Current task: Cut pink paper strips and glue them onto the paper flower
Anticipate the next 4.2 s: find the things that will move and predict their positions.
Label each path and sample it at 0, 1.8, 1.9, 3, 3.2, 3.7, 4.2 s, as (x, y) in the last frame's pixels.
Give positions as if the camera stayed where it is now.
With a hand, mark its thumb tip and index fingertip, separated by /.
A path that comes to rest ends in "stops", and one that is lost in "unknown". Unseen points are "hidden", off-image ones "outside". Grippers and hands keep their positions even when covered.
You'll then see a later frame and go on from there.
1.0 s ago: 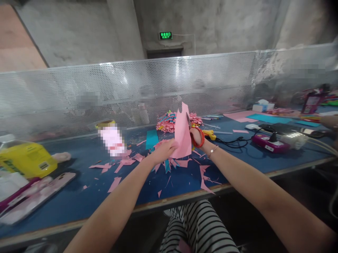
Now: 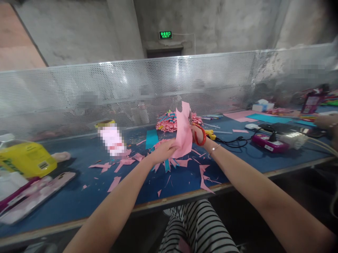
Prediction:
pink paper sheet: (183, 134) (186, 138) (186, 138) (188, 142) (188, 142) (189, 146) (189, 146)
left hand: (178, 147)/(180, 145) (181, 151)/(179, 152) (181, 151)/(178, 153) (181, 153)/(178, 154) (181, 153)/(178, 155) (180, 155)/(175, 155) (181, 155)/(175, 155)

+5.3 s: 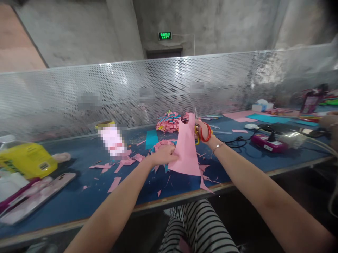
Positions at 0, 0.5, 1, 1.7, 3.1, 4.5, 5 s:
pink paper sheet: (185, 148) (183, 147) (147, 124) (148, 139) (141, 138) stops
red and yellow scissors: hidden (201, 130) (193, 133) (183, 135) (188, 132) (190, 143) (185, 141)
pink paper strip: hidden hidden hidden (183, 144) (181, 137) (153, 123) (158, 129)
left hand: (177, 158)/(173, 158) (175, 154)/(174, 154) (150, 136)/(149, 139) (153, 136)/(151, 141) (162, 141)/(160, 137) (150, 133)/(150, 135) (159, 131)/(157, 133)

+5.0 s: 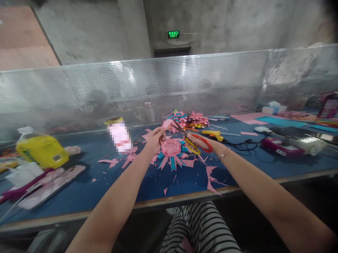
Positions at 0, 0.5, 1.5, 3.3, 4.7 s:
red and yellow scissors: (192, 140) (192, 139) (196, 136) (195, 148) (195, 148)
pink paper strip: (165, 126) (172, 128) (163, 127) (172, 128) (177, 132)
yellow glue gun: (212, 134) (212, 134) (212, 134) hidden (195, 119)
left hand: (166, 129)/(164, 131) (171, 132)/(170, 135) (165, 130)/(165, 131) (172, 136)/(171, 136) (175, 141)/(174, 138)
right hand: (188, 137)/(185, 144) (189, 131)/(185, 141) (189, 133)/(190, 136) unknown

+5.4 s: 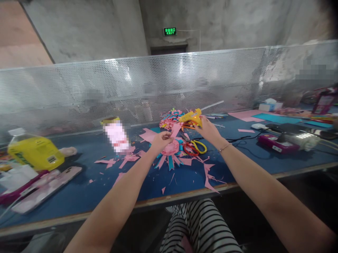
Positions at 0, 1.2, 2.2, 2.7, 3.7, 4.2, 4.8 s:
yellow glue gun: (192, 117) (191, 118) (194, 115) (190, 117) (191, 116) (191, 117) (210, 130)
right hand: (195, 126)/(198, 119) (196, 126)/(197, 118) (194, 124)/(198, 120) (193, 125)/(195, 118) (195, 123)/(196, 118) (191, 127)/(195, 121) (207, 129)/(207, 129)

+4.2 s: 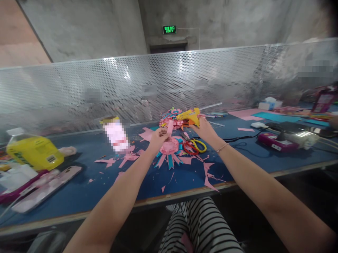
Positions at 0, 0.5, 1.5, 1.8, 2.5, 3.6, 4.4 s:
pink paper strip: (170, 128) (170, 127) (189, 124) (186, 128) (187, 127) (190, 121) (193, 122)
yellow glue gun: (190, 116) (209, 129) (216, 131) stops
pink and blue paper flower: (170, 148) (170, 148) (169, 147) (170, 147) (169, 144) (174, 141) (180, 141)
left hand: (171, 134)/(168, 132) (171, 134)/(168, 133) (164, 143)/(157, 143) (162, 145)/(160, 143) (162, 139)/(158, 126) (169, 137)/(168, 127) (175, 140)/(175, 128)
right hand: (190, 126)/(195, 120) (207, 128)/(207, 128) (188, 127)/(189, 128) (187, 131)/(188, 133) (188, 130)/(189, 131) (192, 122)/(192, 119) (191, 123)/(194, 122)

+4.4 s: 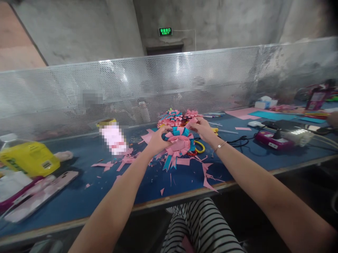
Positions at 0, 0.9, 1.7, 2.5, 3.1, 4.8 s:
pink paper strip: (191, 123) (185, 127) hidden hidden hidden hidden
pink and blue paper flower: (178, 143) (172, 130) (177, 132) (175, 130) (170, 128) (171, 128)
left hand: (173, 142)/(173, 129) (164, 134)/(171, 136) (170, 135)/(169, 128) (169, 136)/(169, 132) (164, 134)/(170, 135) (161, 133)/(166, 131)
right hand: (189, 124)/(192, 123) (186, 129)/(186, 128) (189, 123)/(184, 117) (190, 125)/(184, 118) (197, 129)/(186, 136) (192, 125)/(185, 115)

